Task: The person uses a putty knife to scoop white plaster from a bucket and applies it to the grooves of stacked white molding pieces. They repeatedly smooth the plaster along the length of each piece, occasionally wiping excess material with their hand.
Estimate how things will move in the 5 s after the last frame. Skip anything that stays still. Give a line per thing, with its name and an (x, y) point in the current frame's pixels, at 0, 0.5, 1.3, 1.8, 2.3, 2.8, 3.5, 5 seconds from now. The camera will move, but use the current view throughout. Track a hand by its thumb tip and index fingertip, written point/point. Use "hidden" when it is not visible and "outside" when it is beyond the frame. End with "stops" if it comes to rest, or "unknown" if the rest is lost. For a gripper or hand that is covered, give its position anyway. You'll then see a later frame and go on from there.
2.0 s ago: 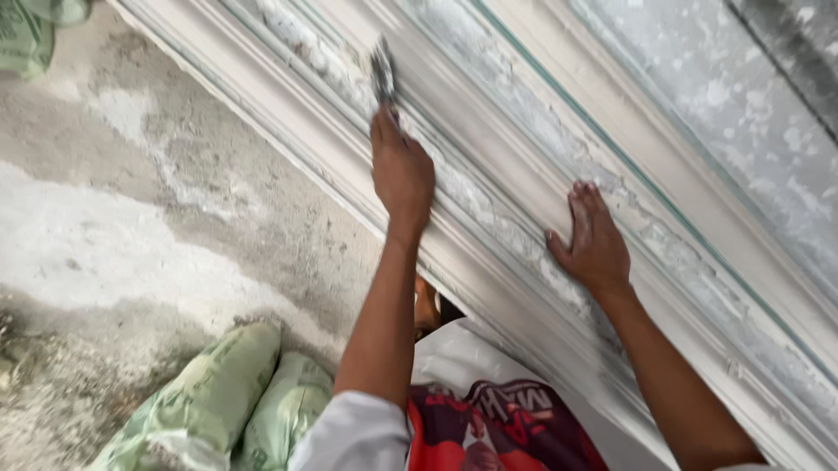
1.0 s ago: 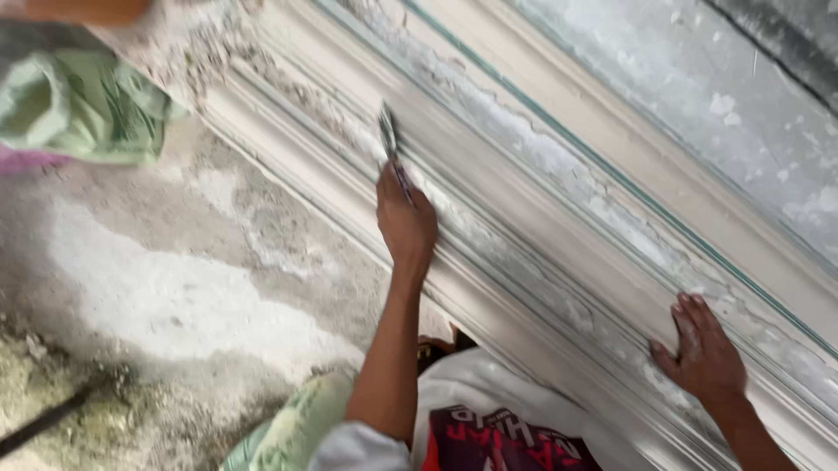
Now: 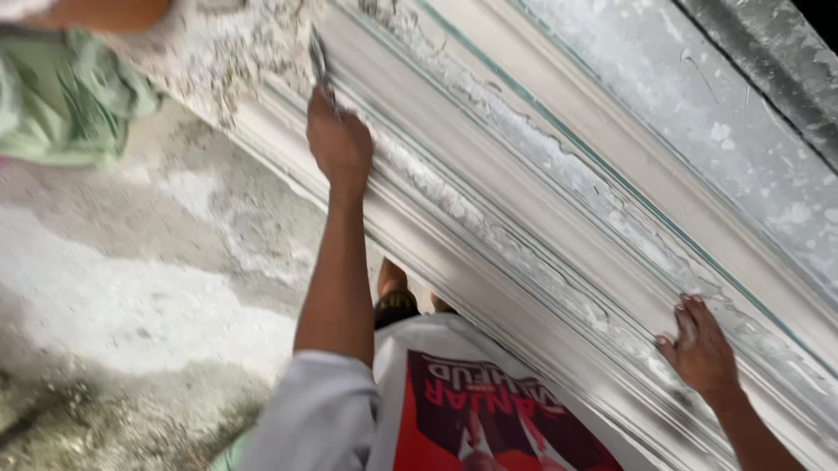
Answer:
plaster-stained putty knife with purple patterned handle: (323, 81) (313, 77) (344, 253) (341, 179) (312, 32) (379, 13) outside outside
left hand: (339, 119)/(325, 84) (333, 106)/(308, 80) (359, 271)/(332, 249) (348, 200)/(347, 183) (304, 33)/(318, 24) (368, 36)/(372, 14) (380, 26)/outside outside
right hand: (656, 337)/(679, 307) (656, 336)/(677, 307) (476, 292)/(474, 264) (469, 289)/(466, 263) (438, 116)/(439, 103) outside outside outside

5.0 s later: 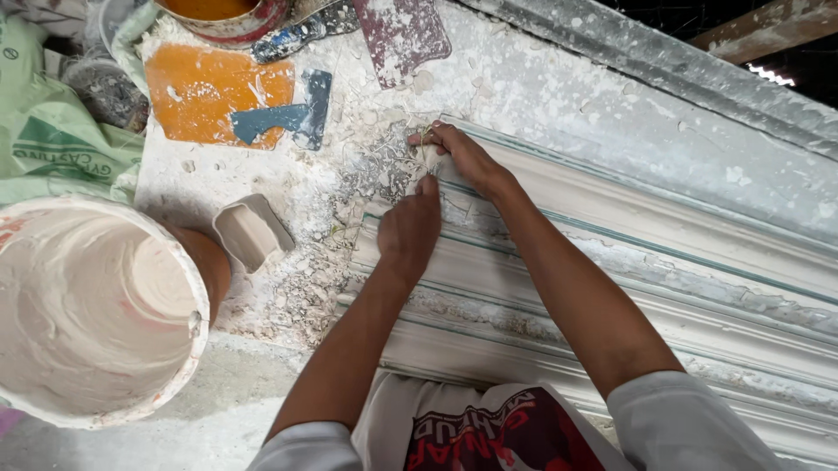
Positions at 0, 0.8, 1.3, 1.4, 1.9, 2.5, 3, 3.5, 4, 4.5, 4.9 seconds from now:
plaster-stained putty knife with purple patterned handle: (427, 183) (408, 189) (416, 185) (420, 183) (428, 170) (413, 174) (430, 163) (422, 140) (437, 151) (393, 162) (412, 163)
left hand: (421, 206)/(423, 197) (404, 224)/(398, 191) (407, 216)/(406, 187) (410, 212)/(411, 187) (420, 196)/(418, 182) (400, 198)/(399, 175) (410, 183)/(413, 175) (418, 159)/(416, 149) (420, 177)/(421, 167) (402, 163)/(393, 154) (397, 185)/(402, 157)
right hand: (425, 119)/(406, 143) (424, 133)/(424, 160) (443, 133)/(460, 141) (451, 139)/(464, 145) (452, 140)/(451, 138) (442, 134)/(455, 138) (450, 132)/(455, 131) (444, 137)/(457, 135) (448, 137)/(457, 136) (446, 140)/(449, 140) (465, 140)/(462, 150)

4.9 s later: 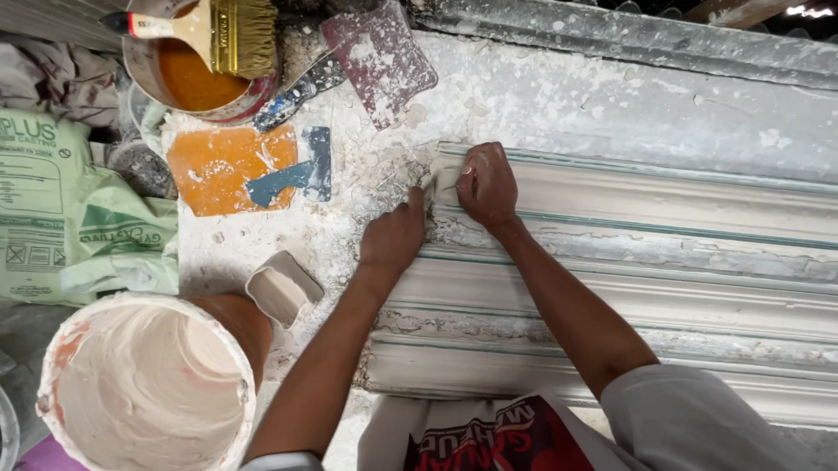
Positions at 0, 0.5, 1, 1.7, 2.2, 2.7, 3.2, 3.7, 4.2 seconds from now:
plaster-stained putty knife with purple patterned handle: (422, 196) (433, 163) (427, 160) (438, 188) (623, 195) (566, 176) (602, 191) (573, 177) (829, 201)
left hand: (411, 221)/(411, 192) (429, 168)/(427, 167) (411, 180)/(414, 169) (443, 178)/(432, 174) (597, 221)/(605, 186) (530, 191)/(533, 177) (622, 198)/(605, 175) (576, 183)/(586, 161) outside/(829, 200)
right hand: (469, 166)/(468, 176) (467, 170)/(462, 178) (469, 167)/(465, 175) (514, 206)/(504, 176) (646, 212)/(631, 187) (591, 188)/(568, 169) (627, 244)/(610, 195) outside (832, 266)/outside

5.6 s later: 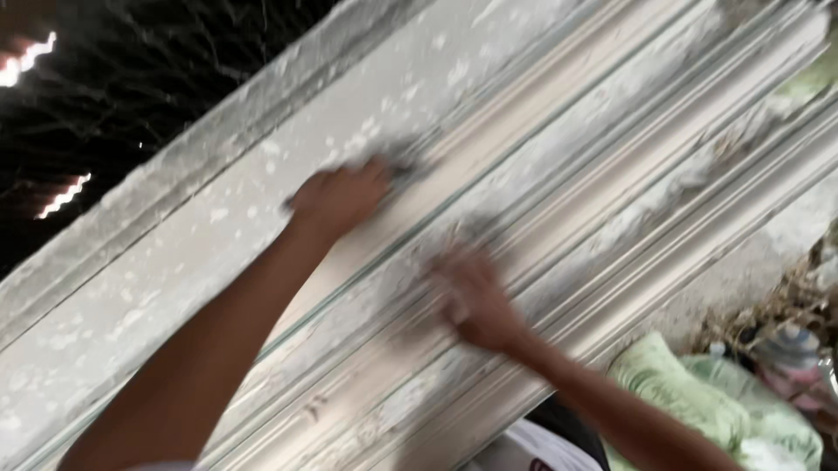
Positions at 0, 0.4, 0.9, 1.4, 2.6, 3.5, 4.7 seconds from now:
plaster-stained putty knife with purple patterned handle: (367, 181) (441, 126) outside (682, 134) outside outside (739, 105)
left hand: (367, 193)/(381, 181) (428, 143)/(443, 127) outside (679, 122)/(679, 122) outside outside (734, 131)/(727, 127)
right hand: (443, 306)/(429, 268) (664, 61)/(665, 29) (663, 67)/(656, 28) (722, 58)/(715, 26) outside outside (763, 206)/(741, 133)

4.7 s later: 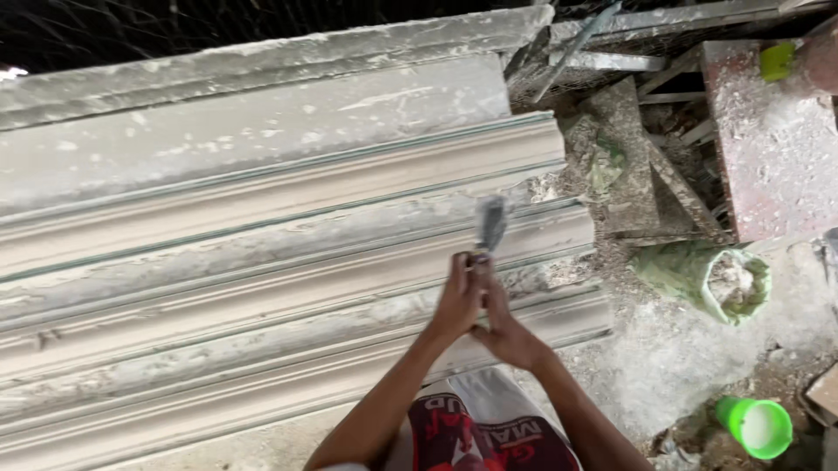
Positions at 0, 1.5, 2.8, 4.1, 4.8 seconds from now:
plaster-stained putty knife with purple patterned handle: (483, 249) (292, 213) (498, 206) outside outside
left hand: (477, 267)/(481, 263) (277, 228)/(292, 212) (498, 199)/(489, 178) outside outside
right hand: (462, 329)/(474, 269) (510, 204)/(529, 187) (512, 217)/(504, 202) outside outside

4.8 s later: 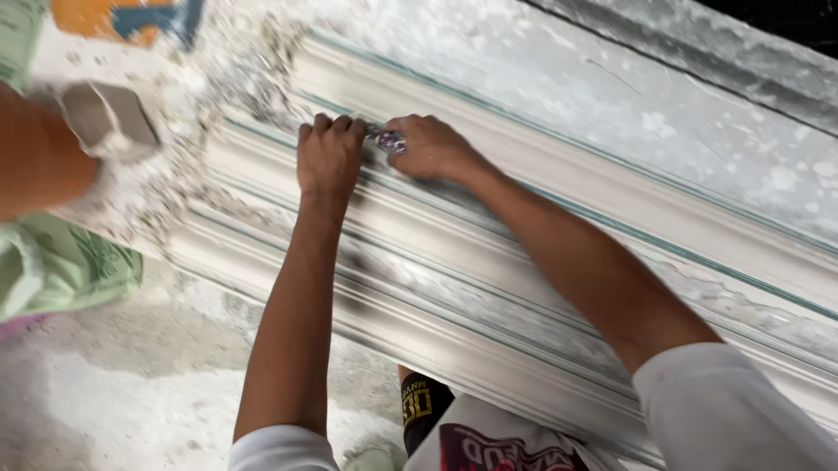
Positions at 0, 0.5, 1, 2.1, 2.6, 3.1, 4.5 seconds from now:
plaster-stained putty knife with purple patterned handle: (377, 137) (370, 117) (275, 90) (724, 243) outside outside outside
left hand: (352, 133)/(358, 133) (247, 116)/(247, 92) (277, 90)/(283, 92) (739, 246)/(734, 230) outside outside outside
right hand: (391, 157)/(383, 135) (371, 126)/(375, 125) (370, 194)/(397, 162) (561, 293)/(606, 294) outside outside outside

